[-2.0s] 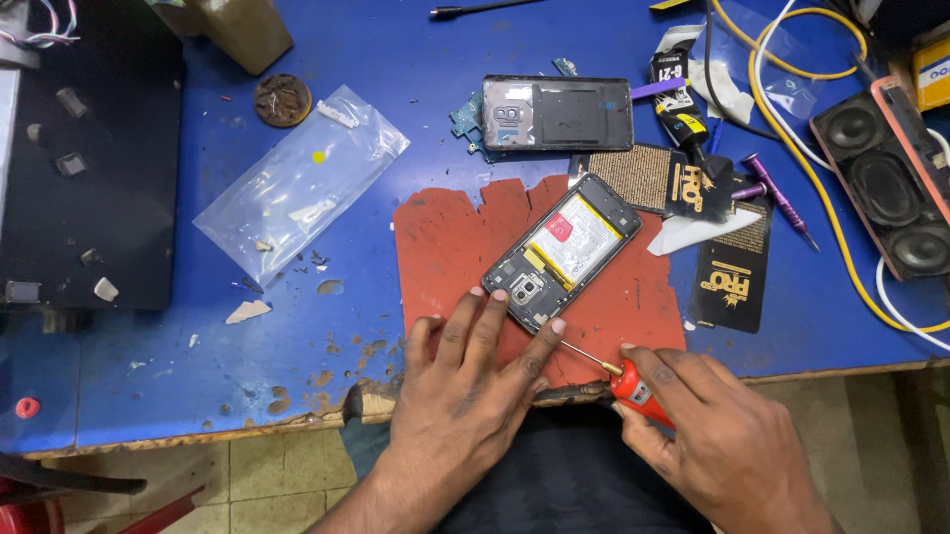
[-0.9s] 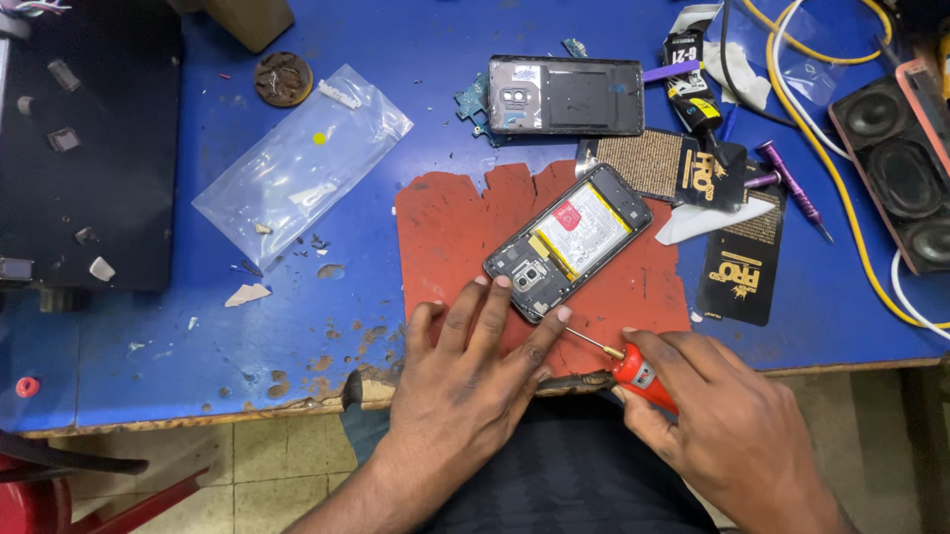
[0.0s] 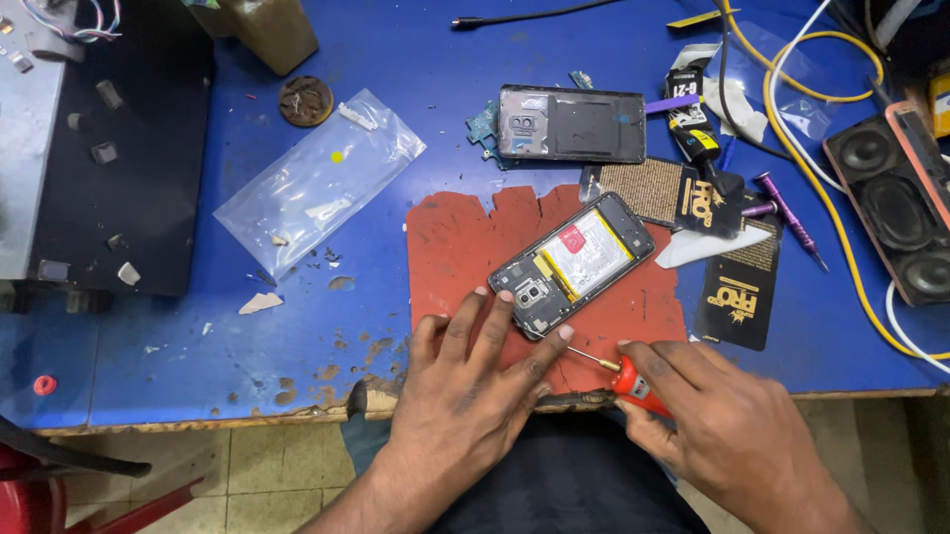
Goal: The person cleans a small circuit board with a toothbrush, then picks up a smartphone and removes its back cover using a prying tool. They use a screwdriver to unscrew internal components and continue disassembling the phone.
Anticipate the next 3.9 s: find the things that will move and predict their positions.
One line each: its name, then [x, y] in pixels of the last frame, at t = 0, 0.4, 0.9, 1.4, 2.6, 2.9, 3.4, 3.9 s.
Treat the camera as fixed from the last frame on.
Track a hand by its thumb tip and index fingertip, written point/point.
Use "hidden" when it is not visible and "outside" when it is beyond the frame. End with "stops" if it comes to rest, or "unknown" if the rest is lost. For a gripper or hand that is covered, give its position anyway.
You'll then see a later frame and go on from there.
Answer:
red-handled tool with thin metal shaft: [634, 384] [638, 382] [603, 456] [557, 482] [566, 497] [588, 481] [625, 454] [661, 427]
left hand: [541, 387]/[563, 328] [534, 388]/[559, 327] [504, 397]/[510, 389] [443, 415]/[453, 410] [452, 429]/[455, 428] [433, 445]/[445, 439] [420, 446]/[447, 433] [381, 344]/[407, 301]
right hand: [620, 418]/[627, 342] [627, 417]/[637, 346] [603, 491]/[574, 433] [556, 497]/[546, 474] [567, 522]/[549, 479] [575, 520]/[547, 500] [573, 519]/[553, 510] [626, 454]/[647, 383]

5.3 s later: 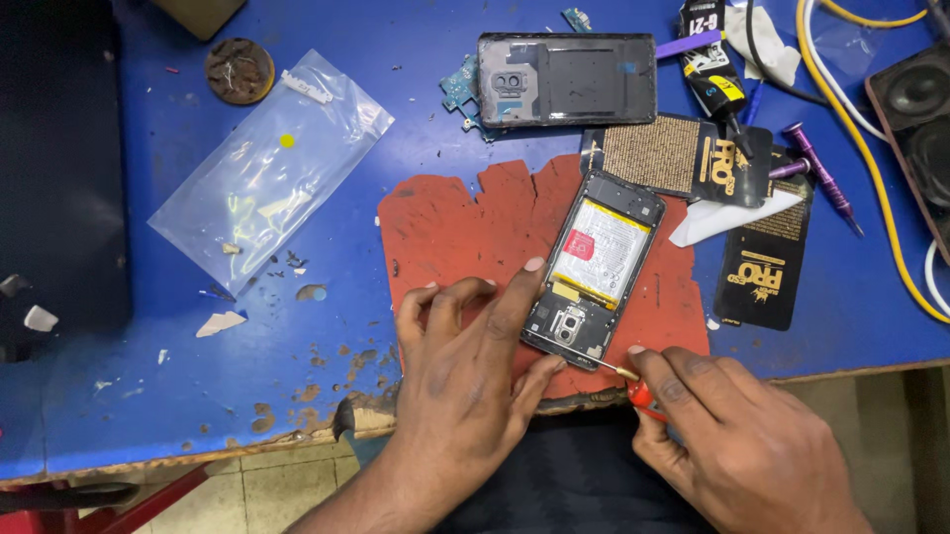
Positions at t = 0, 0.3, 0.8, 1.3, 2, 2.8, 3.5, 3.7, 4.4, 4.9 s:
red-handled tool with thin metal shaft: [641, 393] [641, 391] [638, 392] [638, 394] [650, 397] [650, 398] [646, 403] [642, 402] [639, 342] [639, 345]
left hand: [557, 364]/[529, 262] [559, 365]/[528, 262] [560, 368]/[528, 260] [561, 367]/[526, 262] [560, 366]/[529, 262] [559, 367]/[532, 263] [555, 365]/[535, 268] [556, 365]/[533, 265] [543, 371]/[554, 294] [541, 373]/[544, 297]
right hand: [643, 415]/[647, 353] [639, 412]/[645, 350] [637, 418]/[639, 353] [639, 417]/[639, 354] [651, 419]/[653, 354] [653, 424]/[656, 357] [650, 427]/[649, 364] [639, 421]/[642, 359] [644, 375]/[643, 308] [643, 375]/[641, 305]

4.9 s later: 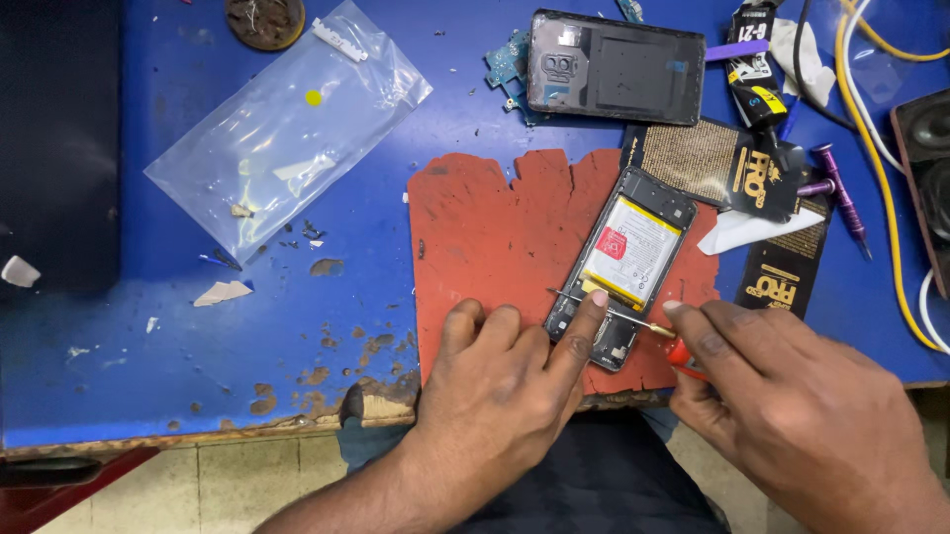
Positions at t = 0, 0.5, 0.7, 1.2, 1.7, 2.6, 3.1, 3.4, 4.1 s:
red-handled tool with thin metal shaft: [678, 352] [674, 354] [675, 355] [676, 356] [674, 359] [677, 365] [675, 371] [685, 366] [691, 373]
left hand: [576, 373]/[592, 295] [573, 374]/[587, 297] [568, 368]/[587, 298] [569, 367]/[588, 300] [560, 369]/[591, 303] stops
right hand: [678, 382]/[686, 311] [677, 391]/[681, 317] [677, 395]/[681, 320] [677, 391]/[681, 314] [673, 401]/[675, 321] [674, 402]/[680, 326] [674, 407]/[678, 329] [690, 394]/[691, 322] [692, 400]/[696, 331]

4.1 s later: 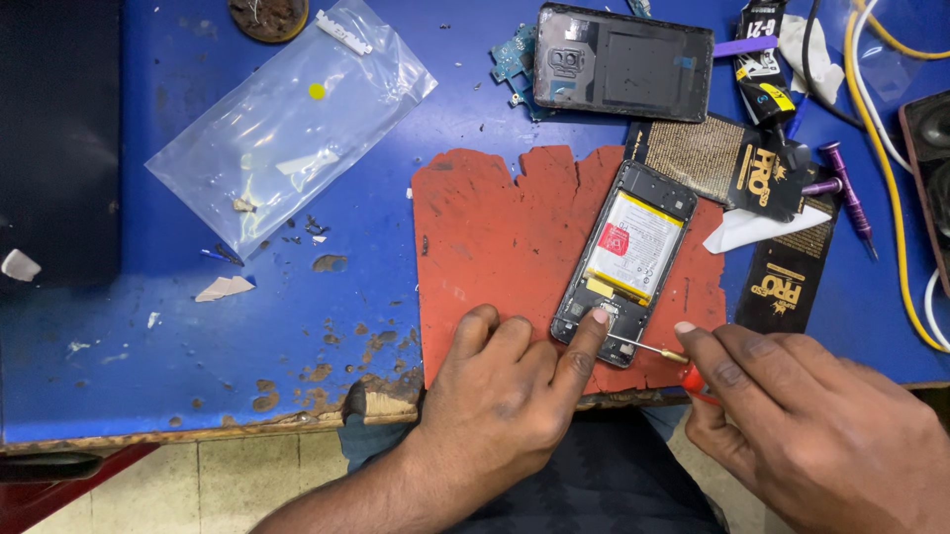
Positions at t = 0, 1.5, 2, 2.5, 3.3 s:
opened smartphone with exposed battery: [623, 264] [628, 260] [646, 269] stops
red-handled tool with thin metal shaft: [692, 377] [723, 397] [712, 404] [700, 412] [694, 407]
left hand: [559, 375]/[593, 313] [621, 358]/[611, 263] [620, 367]/[595, 286] [621, 372]/[603, 290] [620, 364]/[604, 280]
right hand: [692, 404]/[697, 334] [715, 421]/[733, 356] [708, 427]/[719, 362] [705, 441]/[704, 372] [691, 434]/[699, 368]

